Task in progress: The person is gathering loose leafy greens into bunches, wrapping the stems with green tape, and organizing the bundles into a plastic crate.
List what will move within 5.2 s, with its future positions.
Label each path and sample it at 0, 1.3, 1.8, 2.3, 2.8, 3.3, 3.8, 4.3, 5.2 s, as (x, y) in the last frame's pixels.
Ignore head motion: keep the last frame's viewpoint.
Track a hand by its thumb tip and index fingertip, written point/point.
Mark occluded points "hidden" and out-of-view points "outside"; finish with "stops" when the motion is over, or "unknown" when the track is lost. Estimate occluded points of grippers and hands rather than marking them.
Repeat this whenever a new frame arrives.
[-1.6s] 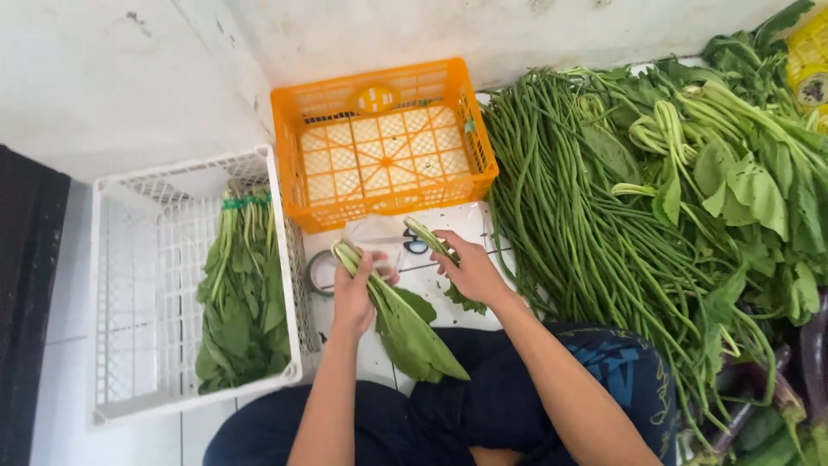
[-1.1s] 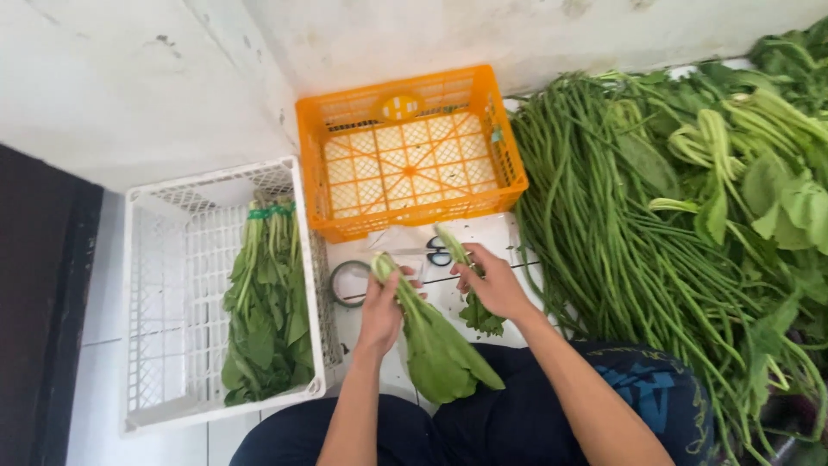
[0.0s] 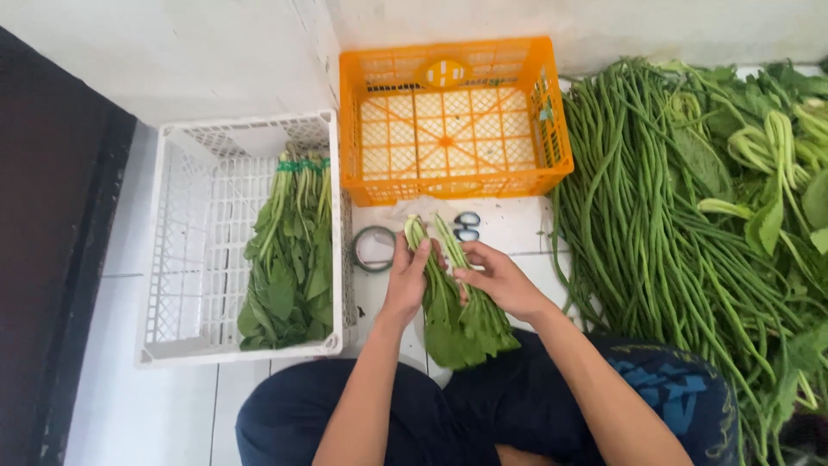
bunch of leafy greens: (453, 300) (448, 312) (446, 303) (446, 310) (451, 308) (451, 298) (447, 303) (444, 312) (430, 316)
leafy green stalk with long pale stem: hidden hidden hidden outside (750, 214) (698, 213) stops
left hand: (422, 239)/(425, 229) (414, 238)/(415, 227) (411, 238)/(413, 227) (413, 239)/(415, 226) (413, 239)/(415, 227) (414, 239)/(415, 226) (418, 238)/(420, 227) (414, 239)/(415, 226) (407, 234)/(409, 223)
right hand: (459, 268)/(453, 250) (738, 162)/(751, 157) (802, 148)/(810, 134) outside (770, 133)/(780, 142) (763, 131)/(796, 135) (801, 143)/(816, 139) outside outside

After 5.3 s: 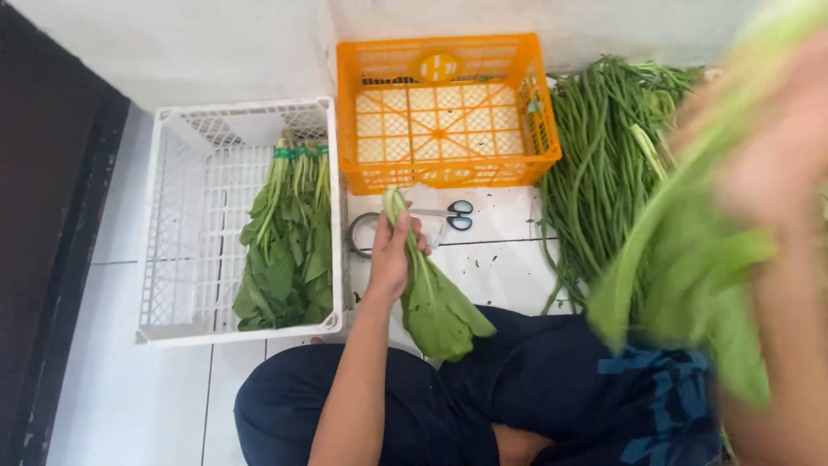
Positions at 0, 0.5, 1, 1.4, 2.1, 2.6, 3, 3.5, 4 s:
bunch of leafy greens: (431, 287) (439, 266) (508, 232) (485, 265) (495, 262) stops
roll of green tape: (370, 236) (370, 236) (370, 236) (370, 236) (370, 228) (423, 208) (415, 199) (414, 204) (412, 210)
left hand: (400, 212)/(409, 203) (414, 212)/(410, 196) (432, 232)/(416, 197) (424, 278)/(428, 250) (384, 251)/(385, 239) (436, 236)/(431, 217) (427, 230)/(426, 213) (427, 236)/(420, 202) (425, 240)/(415, 203)
right hand: (770, 49)/(717, 64) (426, 223)/(429, 190) (475, 242)/(441, 187) (462, 283)/(436, 253) (454, 246)/(450, 227) (431, 233)/(445, 212) (425, 222)/(431, 221) (423, 221)/(434, 212) (424, 223)/(427, 224)

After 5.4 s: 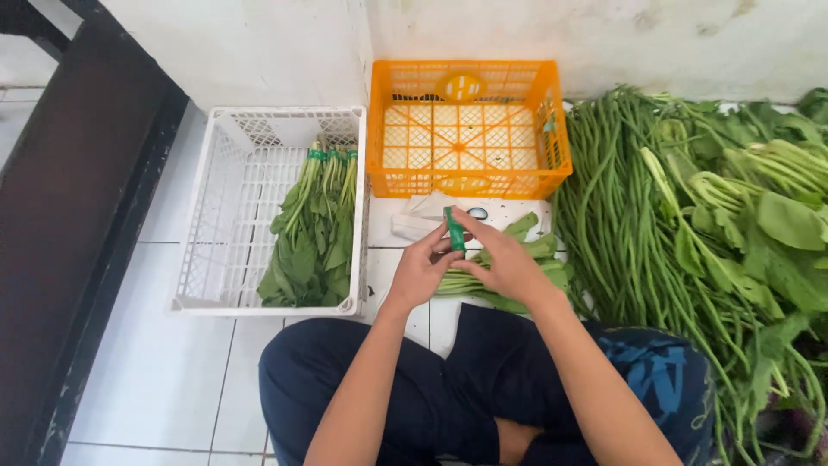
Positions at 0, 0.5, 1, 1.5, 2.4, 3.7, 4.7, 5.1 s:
roll of green tape: (454, 232) (492, 250) (472, 239) (490, 251) (476, 250) (470, 248) (475, 257) (464, 258)
left hand: (460, 256)/(453, 218) (487, 288)/(488, 238) (478, 276)/(470, 226) (470, 283)/(492, 260) (487, 277)/(488, 257) (473, 284)/(477, 244) (477, 289)/(487, 274) (477, 280)/(479, 260)
right hand: (454, 266)/(456, 211) (491, 271)/(507, 227) (485, 256)/(486, 244) (484, 286)/(495, 213) (471, 286)/(478, 239) (473, 282)/(473, 256) (490, 276)/(484, 251) (477, 279)/(472, 251)

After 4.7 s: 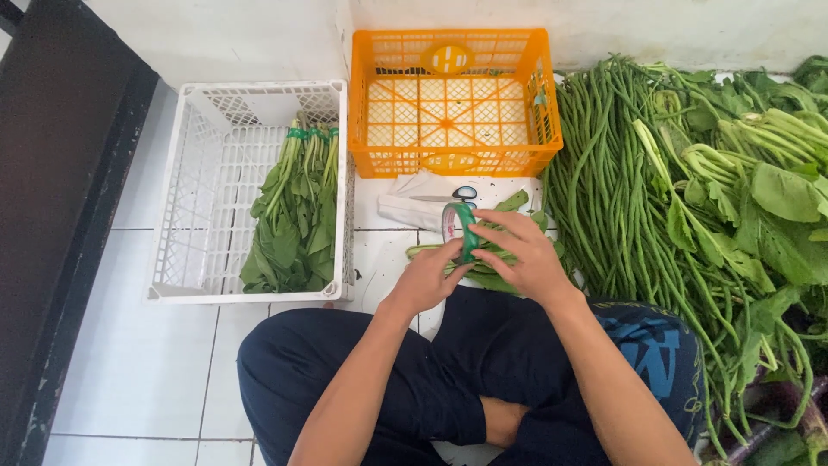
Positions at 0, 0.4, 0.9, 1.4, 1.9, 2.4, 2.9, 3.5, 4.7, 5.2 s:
roll of green tape: (459, 232) (448, 233) (449, 231) (446, 233) (437, 227) (455, 240) (449, 231) (441, 222) (455, 234) (456, 239)
left hand: (463, 266)/(472, 250) (462, 257)/(464, 236) (459, 263)/(457, 213) (435, 233)/(443, 213) (421, 222)/(435, 205) (440, 234)/(447, 212) (434, 223)/(434, 203) (426, 216)/(420, 200) (447, 230)/(441, 205) (446, 230)/(443, 217)
right hand: (474, 252)/(468, 225) (461, 255)/(455, 226) (466, 248)/(453, 226) (455, 260)/(449, 228) (453, 252)/(446, 233) (466, 244)/(459, 227) (467, 239)/(467, 228) (463, 243)/(465, 224) (471, 241)/(474, 233) (479, 237)/(482, 241)

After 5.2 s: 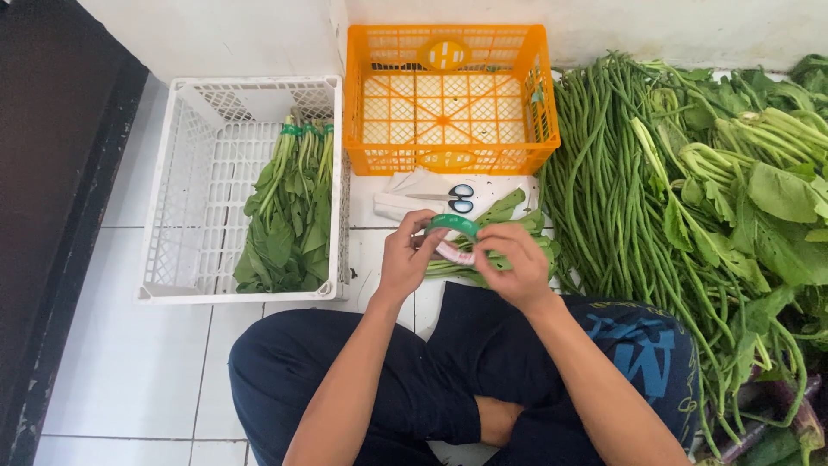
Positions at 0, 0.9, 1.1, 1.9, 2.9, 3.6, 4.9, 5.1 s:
roll of green tape: (454, 239) (456, 249) (455, 249) (456, 245) (445, 250) (436, 263) (445, 278) (454, 286)
left hand: (443, 231)/(440, 217) (446, 231)/(449, 211) (443, 228)/(449, 210) (439, 228)/(445, 211) (436, 228)/(444, 214) (431, 241)/(440, 226) (451, 256)/(445, 240) (474, 301)/(459, 254)
right hand: (477, 238)/(480, 242) (463, 241)/(480, 249) (465, 242)/(477, 243) (467, 245)/(484, 246) (464, 248)/(467, 235) (470, 247)/(463, 230) (469, 269)/(466, 255) (469, 276)/(470, 268)

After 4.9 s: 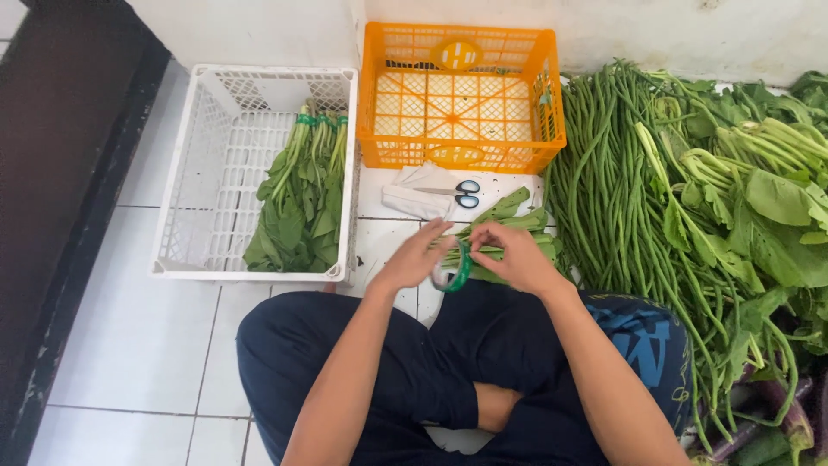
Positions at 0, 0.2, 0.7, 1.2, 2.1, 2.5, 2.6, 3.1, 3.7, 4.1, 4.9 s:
roll of green tape: (452, 264) (460, 272) (457, 279) (455, 263) (458, 252) (459, 253) (456, 260) (460, 268) (459, 267) (457, 267) (462, 280)
left hand: (458, 242)/(452, 229) (478, 287)/(465, 244) (471, 283)/(474, 258) (467, 261)/(469, 242) (471, 266)/(465, 218) (472, 262)/(470, 230) (469, 257)/(469, 234) (477, 274)/(469, 245) (476, 265)/(472, 250) (469, 259)/(474, 254) (475, 277)/(476, 263)
right hand: (474, 256)/(472, 243) (475, 263)/(476, 255) (474, 264)/(476, 259) (474, 243)/(478, 229) (472, 233)/(470, 228) (476, 227)/(473, 227) (480, 223)/(477, 223) (494, 215)/(492, 216) (499, 211)/(497, 213) (503, 209)/(502, 211) (499, 205)/(499, 205)

